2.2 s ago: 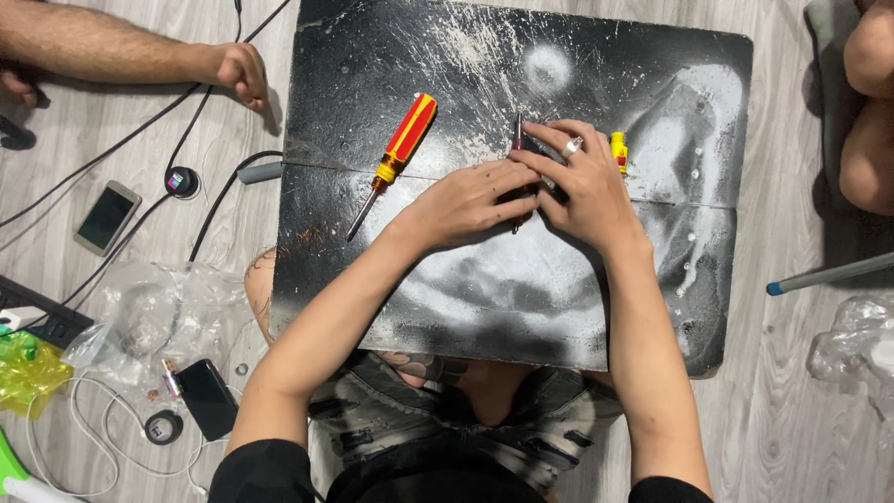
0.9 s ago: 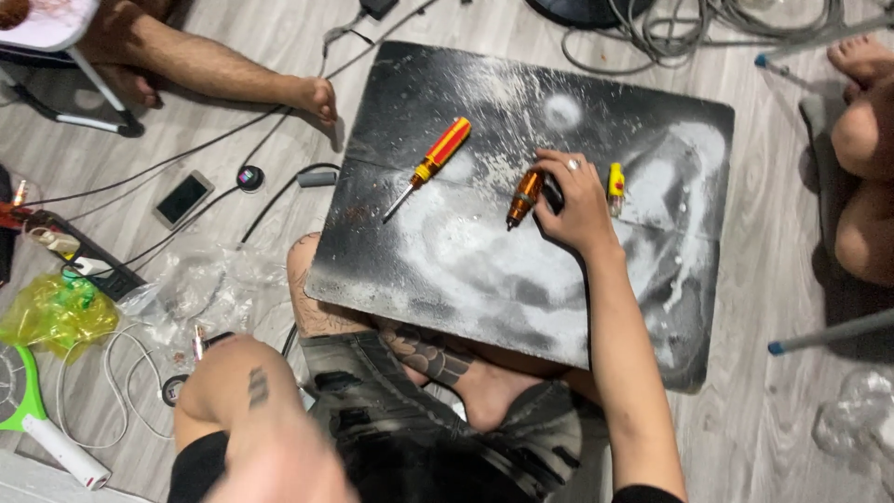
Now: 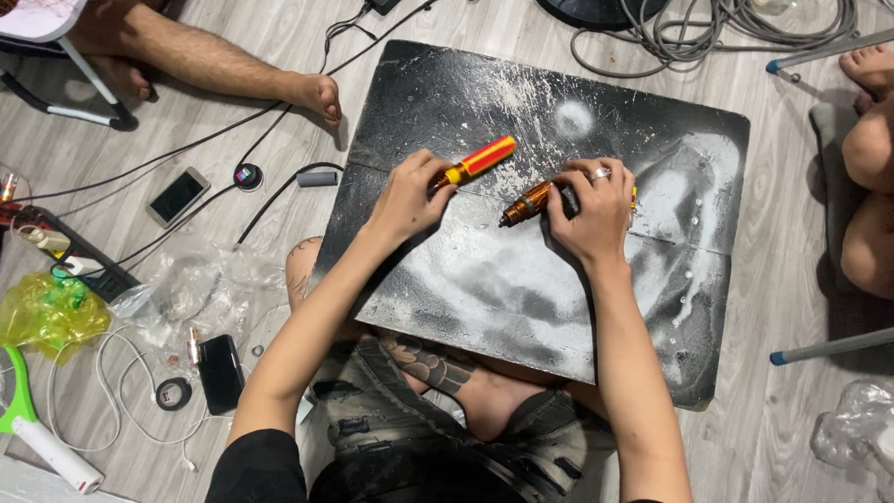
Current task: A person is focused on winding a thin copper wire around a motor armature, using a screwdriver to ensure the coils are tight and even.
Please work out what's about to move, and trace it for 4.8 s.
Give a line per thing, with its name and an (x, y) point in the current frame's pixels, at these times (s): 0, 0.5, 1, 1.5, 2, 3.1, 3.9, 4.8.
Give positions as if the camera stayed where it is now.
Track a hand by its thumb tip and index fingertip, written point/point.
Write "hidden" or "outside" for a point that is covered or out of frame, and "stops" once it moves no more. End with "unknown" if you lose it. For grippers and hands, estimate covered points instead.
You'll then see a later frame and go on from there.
red and yellow screwdriver: (465, 169) (553, 182) (586, 177) (598, 173) (585, 177) (579, 181) (573, 183) (548, 190)
left hand: (455, 189)/(453, 171) (519, 190)/(528, 164) (500, 167)/(501, 153) (492, 162)/(490, 156) (496, 167)/(496, 155) (509, 188)/(510, 141) (508, 180)/(511, 168) (519, 199)/(524, 183)
right hand: (554, 191)/(557, 183) (549, 192)/(548, 162) (591, 187)/(592, 160) (603, 184)/(603, 155) (593, 187)/(591, 160) (583, 193)/(583, 166) (581, 190)/(579, 169) (552, 196)/(552, 171)

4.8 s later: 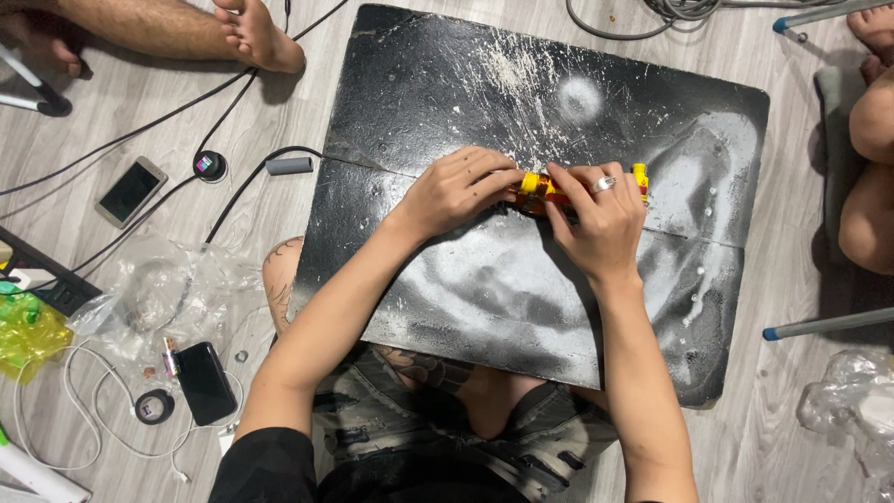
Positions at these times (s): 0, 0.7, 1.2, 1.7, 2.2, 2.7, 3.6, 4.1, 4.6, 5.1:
red and yellow screwdriver: (546, 186) (536, 195) (543, 189) (551, 176) (507, 165) (512, 209) (492, 175) (516, 195) (521, 204) (521, 203)
left hand: (515, 196)/(519, 178) (526, 213)/(531, 198) (529, 210)/(532, 174) (534, 196)/(534, 173) (509, 164)/(527, 156) (514, 214)/(536, 196) (500, 183)/(503, 160) (525, 203)/(530, 184) (524, 211)/(535, 191) (523, 213)/(535, 191)
right hand: (551, 191)/(551, 166) (534, 199)/(537, 173) (538, 193)/(543, 172) (543, 192)/(563, 152) (569, 196)/(572, 156) (597, 171)/(614, 143) (788, 426)/(796, 429) (653, 315)/(734, 278) (577, 222)/(573, 189) (703, 228)/(692, 222)

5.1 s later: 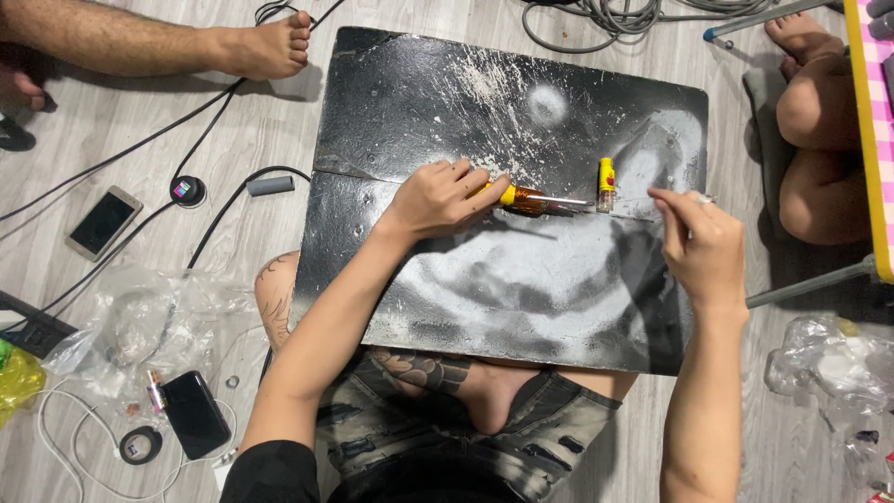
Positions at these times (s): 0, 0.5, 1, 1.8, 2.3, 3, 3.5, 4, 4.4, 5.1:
red and yellow screwdriver: (492, 191) (481, 174) (489, 177) (473, 170) (482, 192) (485, 232) (462, 155) (485, 237) (475, 219) (474, 238)
amber-handled tool with wire coil: (528, 204) (528, 204) (528, 204) (505, 194) (512, 208) (517, 197) (510, 203) stops
thin copper wire: (636, 210) hidden hidden (657, 293) (669, 296) hidden hidden hidden (699, 212) (692, 209)
left hand: (495, 200)/(504, 180) (492, 192)/(493, 167) (498, 189)/(502, 165) (485, 179)/(488, 155) (488, 213)/(497, 184) (488, 249)/(500, 228) (472, 176)/(471, 153) (483, 254)/(501, 200) (476, 234)/(482, 213) (480, 249)/(494, 227)
right hand: (654, 200)/(644, 196) (556, 305)/(550, 308) (519, 224)/(530, 188) (489, 212)/(477, 210) (503, 204)/(496, 202) (520, 193)/(523, 194) (522, 195)/(523, 195) (518, 188)/(526, 193) (523, 189)/(537, 197) (507, 199)/(518, 203)

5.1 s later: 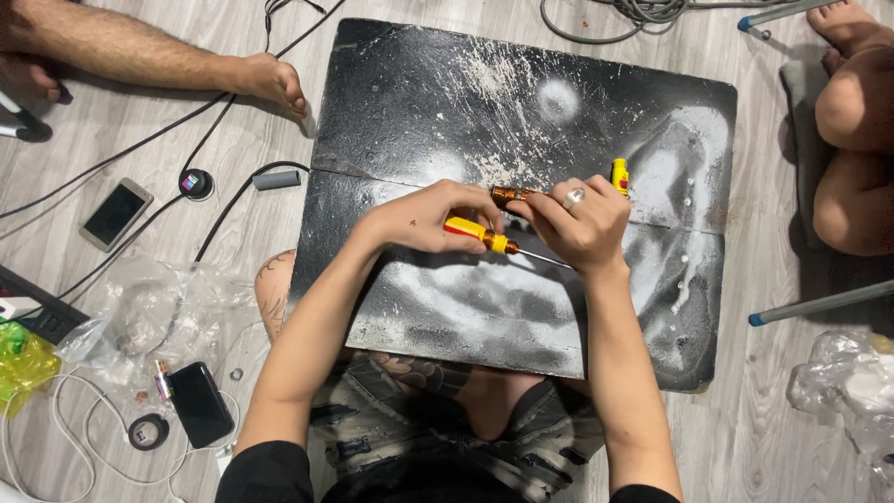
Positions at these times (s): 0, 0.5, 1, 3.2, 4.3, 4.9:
red and yellow screwdriver: (483, 236) (449, 124) (480, 213) (475, 204) (488, 212) (480, 229)
thin copper wire: (718, 212) hidden hidden (558, 254) (558, 254) (590, 231)
left hand: (489, 248)/(505, 225) (456, 137)/(442, 127) (480, 221)/(496, 177) (478, 196)/(484, 195) (487, 199)/(493, 198) (481, 226)/(489, 226)
right hand: (518, 197)/(530, 200) (522, 198)/(526, 203) (547, 170)/(545, 172) (458, 358)/(452, 355) (452, 359)/(456, 363) (531, 178)/(519, 123)

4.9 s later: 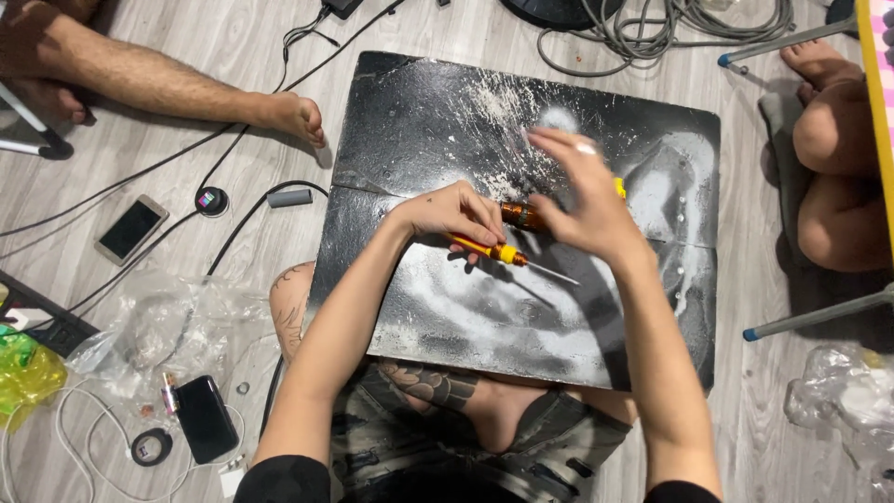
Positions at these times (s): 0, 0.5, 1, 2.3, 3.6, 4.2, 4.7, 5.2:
red and yellow screwdriver: (492, 249) (492, 260) (503, 257) (499, 200) (495, 214) (504, 269) (491, 230) (485, 223)
thin copper wire: (594, 251) (615, 234) hidden hidden hidden hidden hidden hidden
left hand: (492, 246)/(499, 246) (492, 257)/(503, 252) (504, 253)/(512, 250) (505, 219)/(502, 188) (498, 229)/(503, 210) (501, 284)/(522, 221) (495, 243)/(498, 224) (488, 238)/(489, 190)
right hand: (540, 201)/(529, 152) (638, 244)/(639, 234) unknown

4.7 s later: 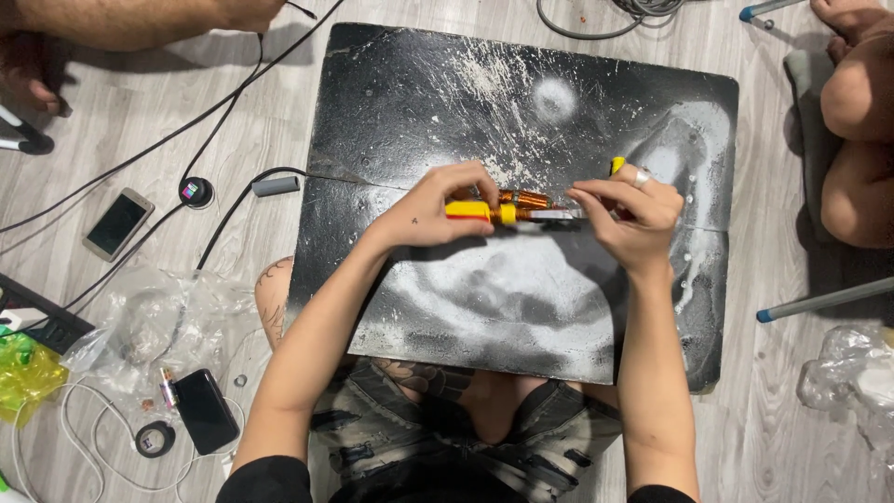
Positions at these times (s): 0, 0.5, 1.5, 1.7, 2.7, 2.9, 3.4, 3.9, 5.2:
red and yellow screwdriver: (489, 212) (483, 205) (477, 178) (500, 247) (486, 236) (491, 266) (493, 221) (483, 175) (540, 218)
left hand: (493, 226)/(496, 206) (485, 221)/(486, 168) (482, 198)/(471, 174) (494, 267)/(511, 202) (479, 250)/(501, 185) (488, 280)/(516, 230) (496, 237)/(496, 214) (492, 184)/(483, 174) (544, 227)/(541, 214)
right hand: (569, 186)/(571, 189) (531, 204)/(535, 207) (526, 215)/(530, 217) (534, 195)/(538, 196) (532, 202)/(539, 208) (540, 187)/(547, 188) (572, 179)/(583, 182) (544, 213)/(545, 217) (729, 366)/(731, 380)

